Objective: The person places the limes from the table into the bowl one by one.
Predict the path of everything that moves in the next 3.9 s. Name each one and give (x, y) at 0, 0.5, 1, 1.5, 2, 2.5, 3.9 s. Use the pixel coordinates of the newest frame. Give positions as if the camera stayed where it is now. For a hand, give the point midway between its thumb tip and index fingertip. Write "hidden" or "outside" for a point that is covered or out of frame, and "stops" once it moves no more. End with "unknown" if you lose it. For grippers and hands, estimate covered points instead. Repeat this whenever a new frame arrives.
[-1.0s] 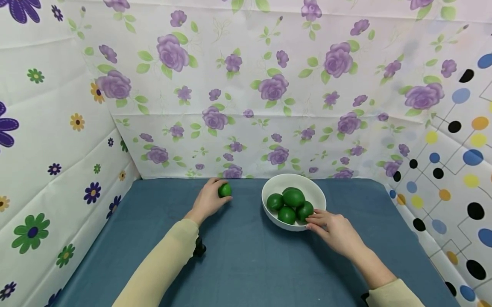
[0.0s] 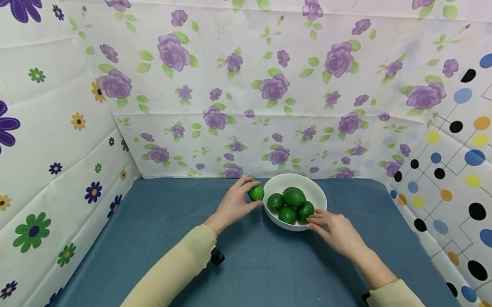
bright green lime: (256, 193) (267, 196) (274, 200) (275, 201) (275, 204) stops
left hand: (259, 192) (270, 195) (277, 199) (278, 201) (278, 203) (268, 203) (212, 219)

